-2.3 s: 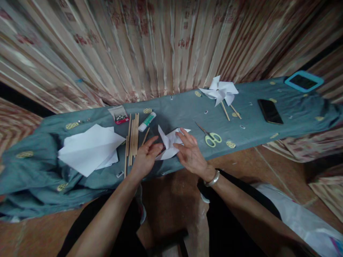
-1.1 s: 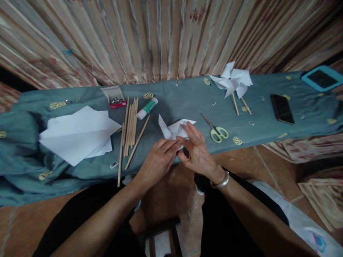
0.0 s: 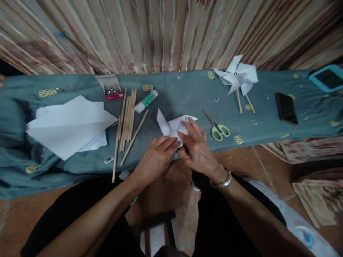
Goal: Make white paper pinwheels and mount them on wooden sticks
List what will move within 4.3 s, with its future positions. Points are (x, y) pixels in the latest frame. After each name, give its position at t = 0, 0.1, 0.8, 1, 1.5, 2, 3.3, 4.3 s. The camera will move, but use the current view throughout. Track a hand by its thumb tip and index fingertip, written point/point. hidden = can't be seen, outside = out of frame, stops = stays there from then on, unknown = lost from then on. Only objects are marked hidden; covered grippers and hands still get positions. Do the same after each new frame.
left hand: (176, 152)/(180, 145) (176, 152)/(181, 144) (176, 152)/(182, 144) (178, 152)/(182, 139) (159, 128)/(156, 120) (173, 131)/(173, 131) (171, 132)/(166, 126) (175, 138)/(171, 134)
right hand: (180, 147)/(176, 136) (181, 147)/(176, 136) (181, 147)/(174, 136) (180, 146)/(174, 135) (184, 141)/(176, 135) (182, 145)/(172, 133) (185, 138)/(177, 128) (178, 134)/(181, 140)

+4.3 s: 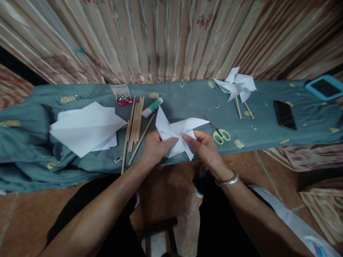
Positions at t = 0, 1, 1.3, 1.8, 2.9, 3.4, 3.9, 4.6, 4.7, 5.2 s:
white paper pinwheel: (180, 136) (178, 137) (179, 137) (179, 137) (172, 132) (158, 126) (157, 126) (165, 128) stops
left hand: (179, 139)/(175, 137) (178, 140)/(175, 137) (179, 141)/(175, 136) (179, 142)/(174, 135) (172, 134)/(168, 131) (160, 129)/(153, 125) (159, 129)/(153, 120) (168, 129)/(163, 124) (169, 129)/(163, 123) (168, 125)/(164, 122)
right hand: (182, 136)/(185, 142) (178, 140)/(181, 142) (178, 140)/(182, 143) (179, 139)/(181, 141) (174, 135)/(176, 139) (184, 126)/(180, 132) (178, 135)/(179, 133) (174, 138)/(175, 140) stops

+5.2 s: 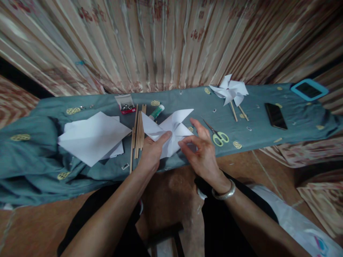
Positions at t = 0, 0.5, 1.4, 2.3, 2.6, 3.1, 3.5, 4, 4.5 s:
white paper pinwheel: (171, 133) (172, 133) (172, 134) (83, 121) (36, 123) (43, 122) (41, 123) (90, 127) (87, 122)
left hand: (174, 131)/(169, 129) (174, 132)/(169, 129) (175, 134)/(169, 132) (86, 119)/(83, 118) (38, 120)/(25, 117) (44, 123)/(37, 121) (44, 124)/(38, 121) (88, 127)/(92, 126) (84, 122)/(85, 118)
right hand: (181, 143)/(181, 145) (181, 142)/(181, 144) (181, 143)/(181, 144) (163, 129)/(161, 130) (136, 116)/(134, 118) (124, 107)/(128, 106) (125, 108)/(128, 107) (122, 109)/(125, 108) (128, 102)/(131, 107)

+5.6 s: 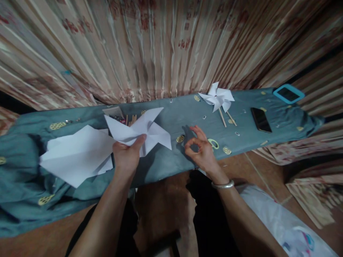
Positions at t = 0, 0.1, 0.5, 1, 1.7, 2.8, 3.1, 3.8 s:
white paper pinwheel: (144, 133) (141, 133) (142, 135) (150, 138) (151, 138) (171, 144) stops
small metal thumbtack: (185, 146) (182, 151) (181, 151) (181, 151) (180, 150) (174, 148) stops
left hand: (147, 135)/(142, 133) (143, 134)/(139, 132) (144, 135)/(140, 133) (152, 138)/(147, 137) (153, 140)/(147, 139) (173, 148)/(170, 147) stops
right hand: (186, 147)/(186, 149) (184, 150)/(183, 151) (186, 151)/(183, 148) (182, 153)/(177, 151) (181, 152)/(175, 150) (177, 151)/(176, 152) stops

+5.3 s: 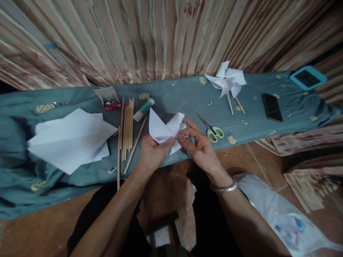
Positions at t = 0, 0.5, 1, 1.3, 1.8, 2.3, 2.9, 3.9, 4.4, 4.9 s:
white paper pinwheel: (171, 133) (173, 133) (172, 134) (173, 135) (178, 141) stops
left hand: (176, 138)/(174, 136) (178, 138)/(175, 132) (178, 138)/(174, 132) (177, 138)/(174, 134) (180, 144)/(178, 140) stops
right hand: (178, 138)/(178, 139) (177, 137)/(177, 139) (179, 137)/(182, 136) (178, 138)/(189, 124) (181, 144)/(185, 145) (181, 144)/(180, 141) (180, 144)/(181, 142) (181, 145)/(182, 145) (181, 145)/(180, 145) (180, 145)/(179, 143)

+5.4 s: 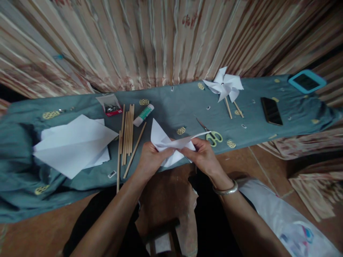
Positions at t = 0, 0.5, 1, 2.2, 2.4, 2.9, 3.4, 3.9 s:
white paper pinwheel: (175, 147) (172, 148) (170, 148) (176, 150) (176, 152) (173, 158) (176, 157) (176, 161)
wooden stick: (135, 150) (135, 150) (135, 150) (137, 141) (138, 142) (148, 143) (165, 148) (167, 151)
left hand: (176, 149)/(175, 144) (175, 150)/(172, 147) (171, 149)/(167, 149) (144, 140)/(144, 133) (138, 141)/(142, 135) (151, 142)/(154, 137) (162, 156)/(167, 154) (166, 158)/(168, 153)
right hand: (178, 149)/(177, 148) (175, 150)/(176, 150) (173, 151)/(174, 151) (182, 151)/(184, 153) (181, 154)/(183, 156) (183, 158)/(177, 158) (193, 157)/(185, 152) (193, 158)/(186, 152)

